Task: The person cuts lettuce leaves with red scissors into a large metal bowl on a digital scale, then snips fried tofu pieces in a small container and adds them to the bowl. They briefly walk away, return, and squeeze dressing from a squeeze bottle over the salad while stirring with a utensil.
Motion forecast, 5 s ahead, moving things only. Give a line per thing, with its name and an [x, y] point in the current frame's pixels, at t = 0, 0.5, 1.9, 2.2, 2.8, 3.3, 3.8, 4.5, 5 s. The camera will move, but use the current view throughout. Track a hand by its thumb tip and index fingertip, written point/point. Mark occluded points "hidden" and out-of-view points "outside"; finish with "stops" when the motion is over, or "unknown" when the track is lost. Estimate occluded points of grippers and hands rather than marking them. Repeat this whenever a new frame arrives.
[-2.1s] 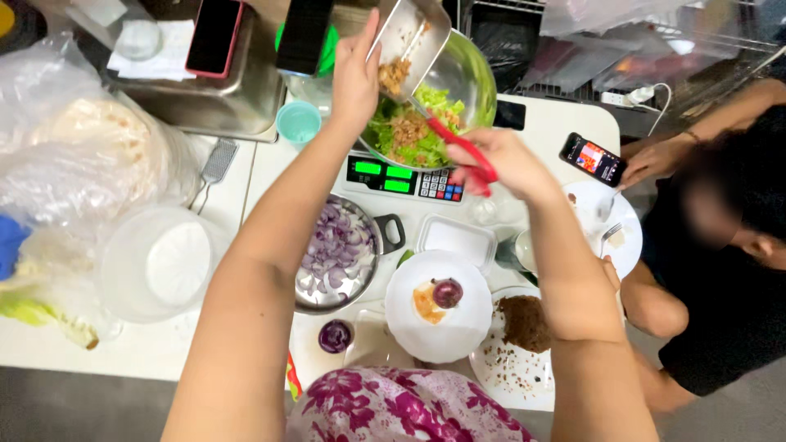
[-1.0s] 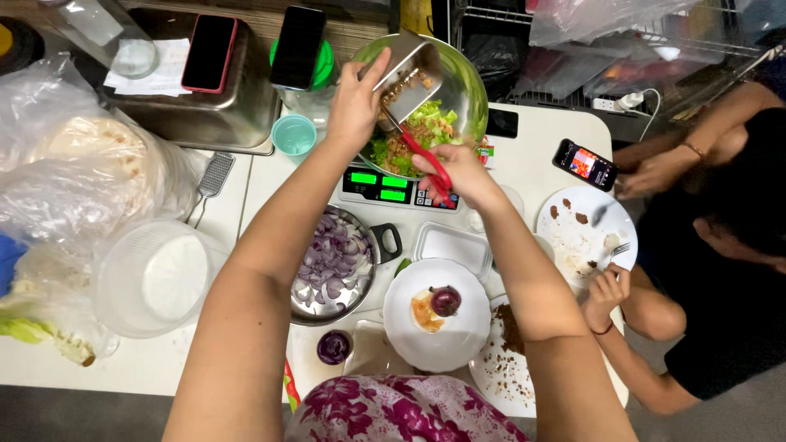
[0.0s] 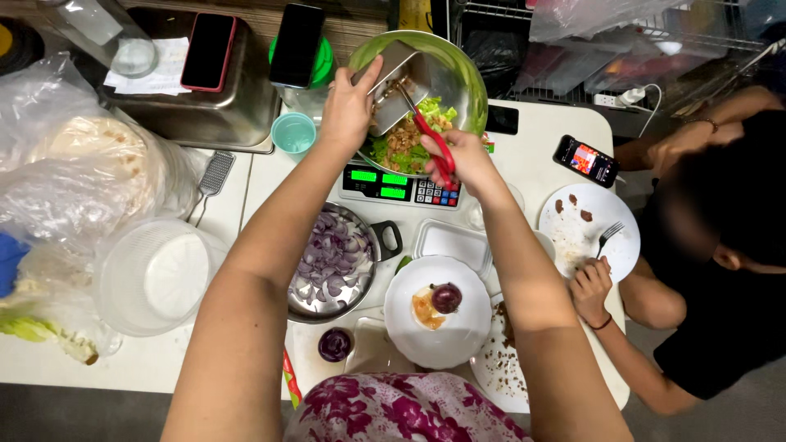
small rectangular steel container: [391, 86] [367, 79] [261, 258] [253, 376] [218, 370] [205, 374] [205, 374] [205, 374] [209, 363]
red-handled scissors: [425, 128] [448, 156] [468, 178] [343, 356] [294, 398] [368, 417] [393, 418] [365, 353] [365, 353]
clear plastic container lid: [376, 347] [376, 347] [376, 347] [376, 347] [376, 347] [376, 347] [358, 399] [251, 364] [239, 349]
left hand: [369, 97]/[381, 58] [343, 74]/[338, 54] [222, 272]/[236, 261] [234, 386]/[239, 382] [212, 380]/[202, 365] [338, 421]/[333, 411] [351, 426]/[351, 419] [244, 393]/[220, 377] [241, 377]/[209, 368]
right hand: [425, 138]/[428, 146] [445, 162]/[452, 157] [462, 226]/[467, 208] [371, 374]/[364, 344] [316, 415]/[317, 390] [368, 425]/[391, 410] [393, 431]/[415, 419] [312, 356]/[325, 328] [255, 318]/[256, 306]

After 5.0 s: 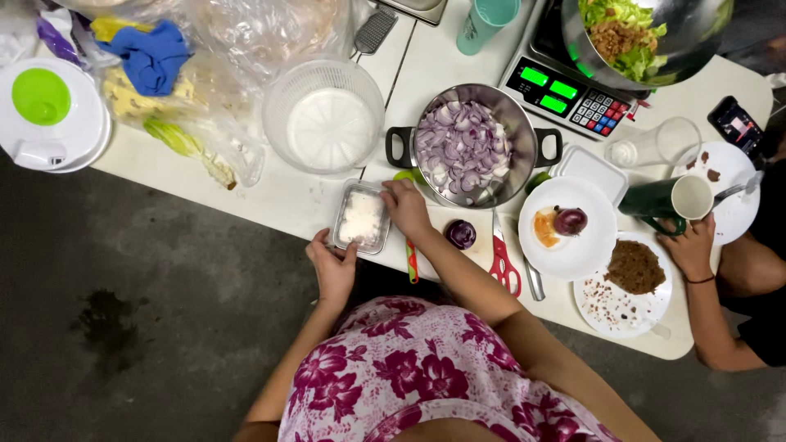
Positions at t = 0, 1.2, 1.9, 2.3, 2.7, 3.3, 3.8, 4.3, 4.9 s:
small rectangular steel container: [362, 217] [362, 213] [363, 218] [359, 218] [324, 213] [301, 213] [308, 198] [308, 198] hidden
clear plastic container lid: [364, 217] [361, 214] [364, 219] [359, 220] [324, 214] [300, 212] [308, 197] [308, 197] hidden
left hand: [354, 245]/[326, 228] [365, 225]/[321, 207] [332, 216]/[323, 209] [325, 206]/[326, 207] [281, 200]/[287, 205] [239, 191]/[231, 189] [254, 245]/[254, 236] [140, 368]/[178, 346] outside
right hand: [382, 193]/[384, 183] [379, 175]/[375, 176] [377, 182]/[380, 186] [371, 181]/[376, 188] [372, 204]/[378, 192] [488, 284]/[499, 273] [459, 249]/[458, 240] [224, 250]/[209, 243] outside

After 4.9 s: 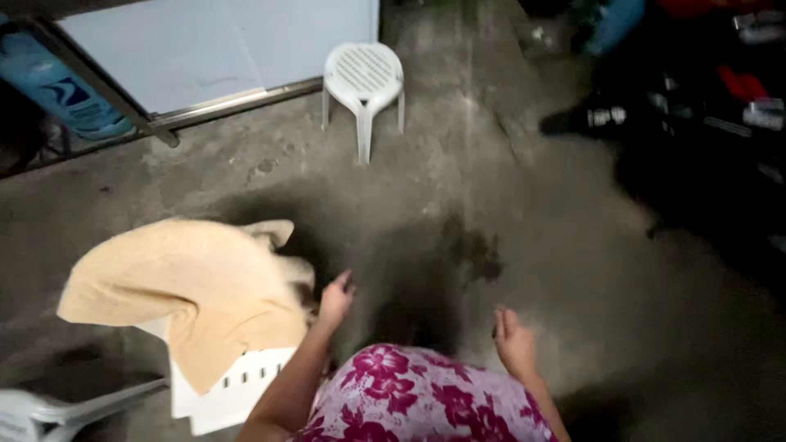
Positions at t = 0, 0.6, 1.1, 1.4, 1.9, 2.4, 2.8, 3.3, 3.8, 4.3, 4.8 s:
squeeze bottle of pale yellow dressing: hidden hidden hidden outside outside outside outside outside [300, 97] [252, 276] outside
left hand: [359, 278]/[354, 258] [361, 232]/[358, 224] [266, 139]/[256, 133] [248, 158]/[238, 160] [207, 91]/[201, 95] [211, 94]/[203, 94] [196, 6]/[183, 1] outside [311, 94]/[282, 100] [334, 251]/[339, 259] outside
right hand: [497, 314]/[500, 307] [441, 222]/[456, 226] [336, 11]/[335, 2] outside outside outside outside outside [279, 108]/[276, 146] [197, 280]/[214, 324] outside

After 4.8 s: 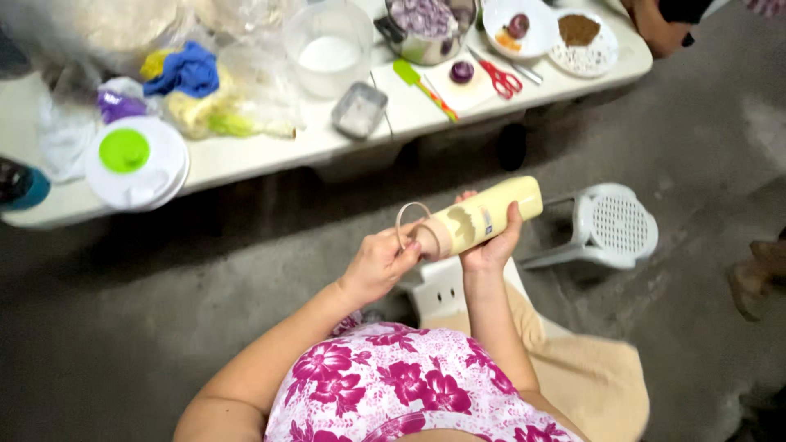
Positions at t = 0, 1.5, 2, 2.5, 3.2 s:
squeeze bottle of pale yellow dressing: [476, 219] outside outside outside outside
left hand: [421, 246]/[420, 245] outside outside outside outside
right hand: [519, 204]/[481, 190] outside outside outside outside

